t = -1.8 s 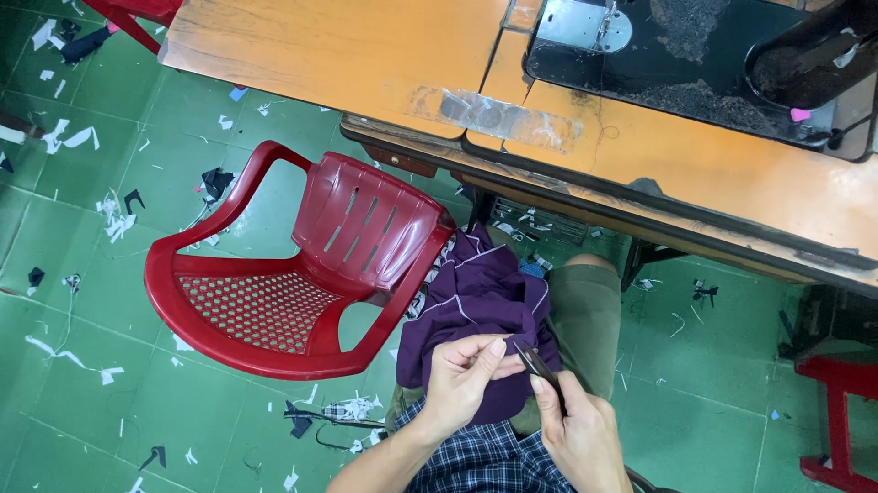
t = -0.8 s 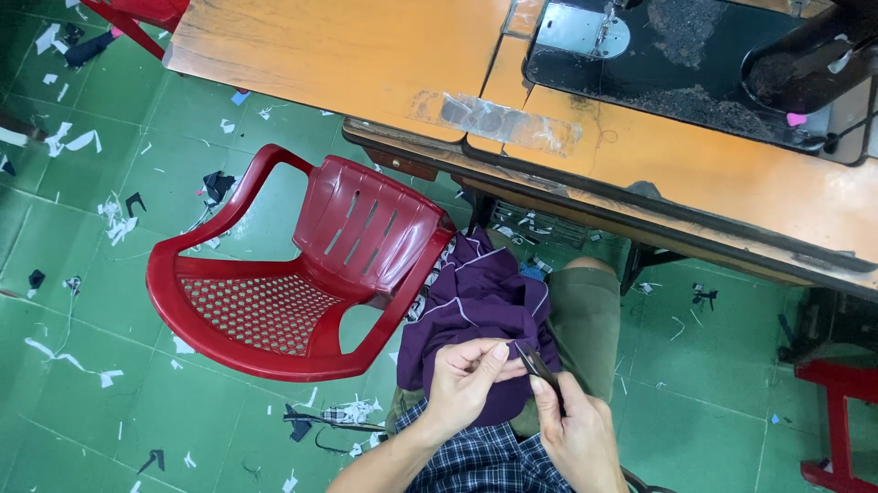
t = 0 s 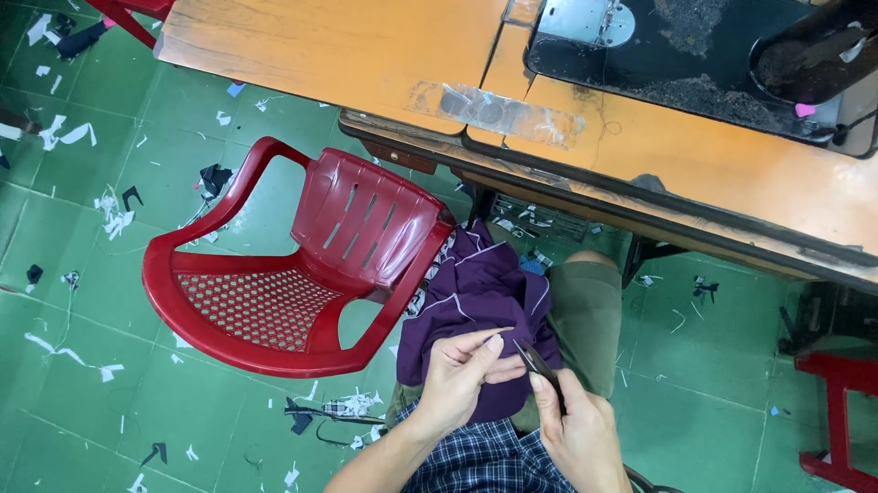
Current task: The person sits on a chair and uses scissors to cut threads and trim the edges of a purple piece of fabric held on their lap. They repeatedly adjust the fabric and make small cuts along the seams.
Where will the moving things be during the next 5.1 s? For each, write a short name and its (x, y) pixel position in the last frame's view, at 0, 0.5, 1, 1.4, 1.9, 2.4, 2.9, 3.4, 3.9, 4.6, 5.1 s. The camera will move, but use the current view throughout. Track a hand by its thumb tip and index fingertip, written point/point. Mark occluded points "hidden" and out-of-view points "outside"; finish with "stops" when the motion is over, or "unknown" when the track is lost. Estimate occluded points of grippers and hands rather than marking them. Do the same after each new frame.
large dark metal scissors: (547, 375) (548, 373) (549, 374) (549, 375) (552, 374) (551, 375) (549, 378) (548, 380) (550, 382) (616, 318) (670, 148)
left hand: (500, 343)/(514, 327) (503, 346)/(521, 332) (500, 346)/(520, 330) (502, 348)/(521, 333) (501, 346)/(522, 331) (508, 352)/(522, 330) (509, 355)/(525, 332) (511, 357)/(527, 335) (513, 357)/(530, 337) (505, 348)/(514, 320) (470, 316)/(473, 285)
right hand: (536, 385)/(542, 390) (537, 383)/(548, 395) (537, 385)/(550, 397) (536, 385)/(551, 398) (540, 384)/(549, 396) (539, 385)/(550, 396) (538, 388)/(546, 396) (538, 391)/(550, 402) (538, 392)/(549, 405) (608, 328)/(618, 341) (586, 112)/(596, 111)

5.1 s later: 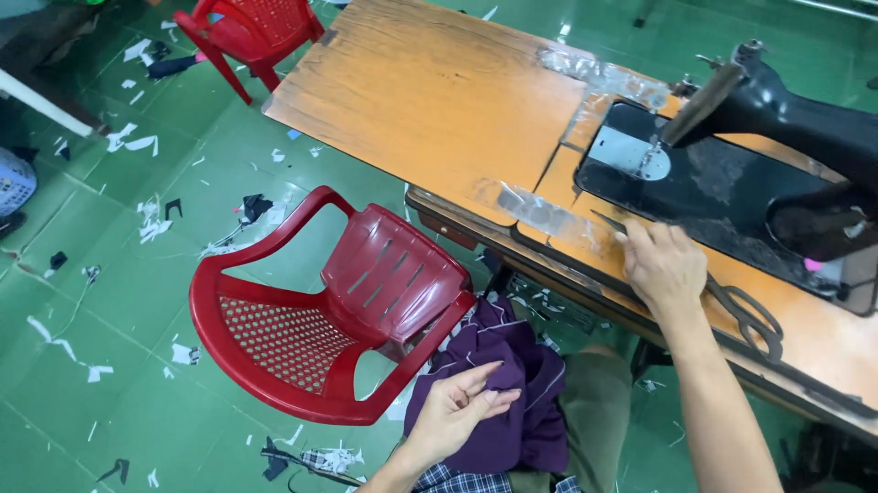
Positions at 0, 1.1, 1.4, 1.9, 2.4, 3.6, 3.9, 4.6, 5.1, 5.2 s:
purple garment with white seams: (505, 373) (487, 384) (500, 405) (506, 432) (506, 407) (508, 408) (509, 403) (512, 395) (511, 370) (512, 371)
large dark metal scissors: (693, 274) (707, 268) (707, 268) (707, 268) (707, 268) (707, 268) (707, 268) (707, 268) (710, 268) (721, 270)
left hand: (497, 393)/(501, 362) (466, 355)/(468, 344) (483, 394)/(488, 375) (509, 489)/(497, 490) (480, 389)/(507, 379) (484, 378)/(511, 383) (537, 447)/(539, 414) (523, 428)/(522, 397) (495, 375)/(499, 346) (500, 396)/(502, 351)
right hand: (623, 230)/(631, 230) (514, 447)/(492, 415) outside/(511, 451) (507, 411)/(511, 375) (550, 442)/(548, 437) (532, 429)/(529, 429) (539, 427)/(537, 436) (543, 414)/(540, 420) (629, 231)/(641, 225) (640, 229)/(656, 233)

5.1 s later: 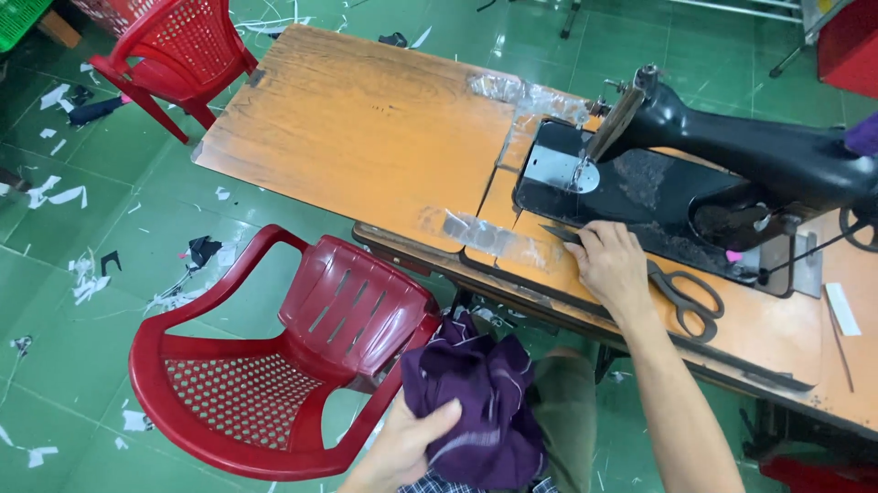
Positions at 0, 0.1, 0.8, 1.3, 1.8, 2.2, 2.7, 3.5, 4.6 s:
purple garment with white seams: (475, 397) (475, 400) (489, 408) (491, 421) (489, 421) (490, 420) (487, 420) (485, 417) (481, 411)
large dark metal scissors: (648, 268) (656, 270) (565, 459) (562, 468) (561, 469) (558, 468) (555, 468) (551, 470) (560, 471)
left hand: (459, 406)/(461, 374) (464, 429)/(463, 380) (525, 442)/(528, 422) (528, 460)/(532, 431) (526, 460)/(529, 432) (524, 463)/(528, 434) (523, 462)/(530, 437) (518, 451)/(524, 431) (510, 448)/(517, 423)
right hand: (571, 242)/(581, 235) (580, 240)/(595, 242) (555, 468)/(557, 483) (553, 481)/outside (551, 483)/outside (550, 483)/outside (547, 482)/outside (542, 483)/outside (549, 486)/outside

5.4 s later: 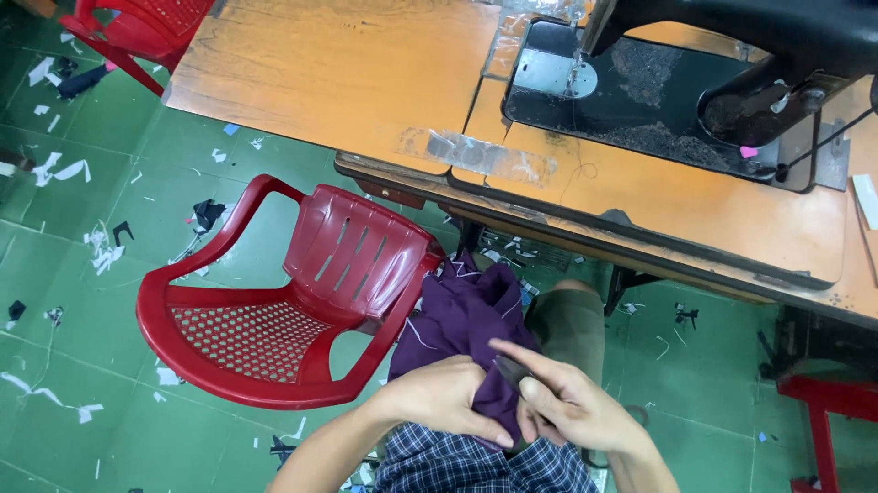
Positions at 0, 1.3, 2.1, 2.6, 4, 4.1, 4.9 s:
large dark metal scissors: (524, 378) (508, 405) (509, 410) (548, 374) (538, 385) stops
left hand: (508, 445)/(515, 425) (441, 373)/(449, 377) (460, 352)/(461, 348) (462, 381)/(479, 366) (485, 369)/(494, 363) stops
right hand: (525, 386)/(493, 343) (499, 410)/(498, 412) (500, 416)/(497, 413) (535, 381)/(532, 372) (527, 397)/(545, 403) stops

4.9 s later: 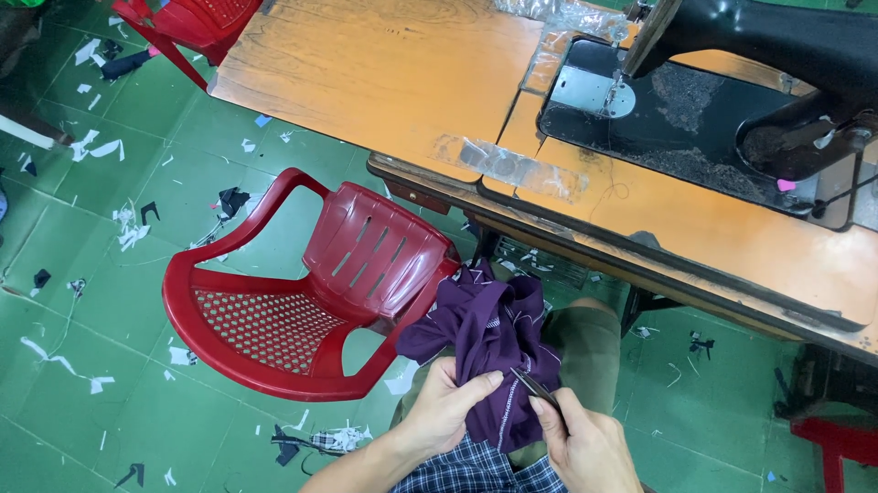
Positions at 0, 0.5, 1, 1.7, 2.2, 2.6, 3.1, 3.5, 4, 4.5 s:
purple garment with white seams: (491, 345) (492, 347) (492, 344) (492, 346) (494, 347) (495, 344) (497, 343) (512, 340) (528, 348) (540, 362)
large dark metal scissors: (550, 398) (549, 400) (551, 399) (552, 401) (553, 404) (554, 403) (559, 406) (660, 433) (624, 448) (639, 453)
left hand: (501, 374)/(509, 371) (503, 380)/(512, 379) (501, 373)/(510, 372) (505, 377)/(515, 377) (512, 379)/(520, 382) (511, 377)/(519, 380) (515, 375)/(522, 382) (568, 397)/(561, 408) (571, 414)/(564, 423) (518, 384)/(523, 372)
right hand: (537, 409)/(555, 416) (539, 411)/(555, 417) (539, 411)/(555, 418) (542, 411)/(558, 419) (540, 413)/(555, 421) (540, 413)/(556, 419) (546, 414)/(562, 429) (669, 438)/(627, 441) (629, 455)/(599, 446) (630, 441)/(622, 449)

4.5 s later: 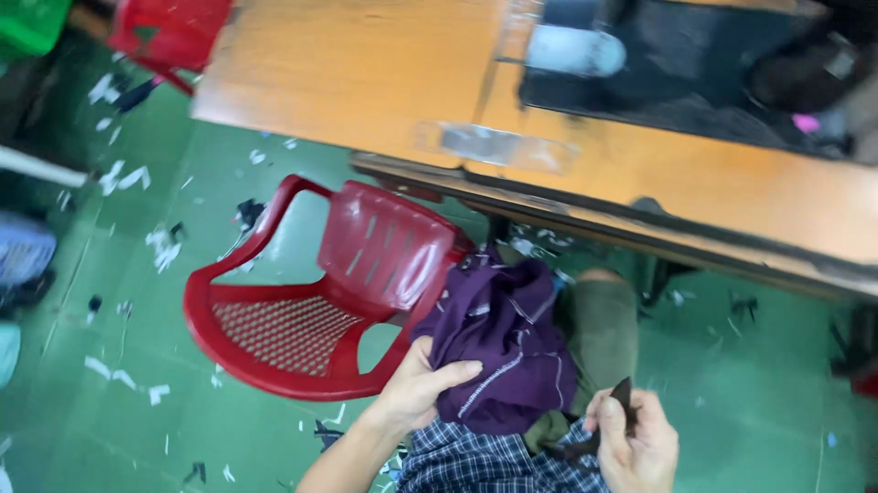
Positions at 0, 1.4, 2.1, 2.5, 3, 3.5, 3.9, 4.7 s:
purple garment with white seams: (499, 340) (443, 337) (447, 337) (448, 336) (449, 339) (448, 332) (469, 326) (484, 341)
large dark metal scissors: (619, 408) (512, 366) (515, 367) (516, 366) (516, 365) (518, 366) (531, 365) (591, 376)
left hand: (479, 368)/(485, 353) (458, 363)/(461, 351) (461, 363)/(463, 349) (461, 365)/(464, 352) (465, 365)/(470, 355) (462, 353)/(466, 342) (481, 351)/(490, 333) (489, 424)/(464, 456)
right hand: (608, 398)/(603, 408) (503, 377)/(510, 384) (505, 377)/(513, 384) (505, 377)/(515, 385) (506, 376)/(514, 383) (508, 377)/(518, 387) (525, 376)/(524, 381) (546, 370)/(569, 402)

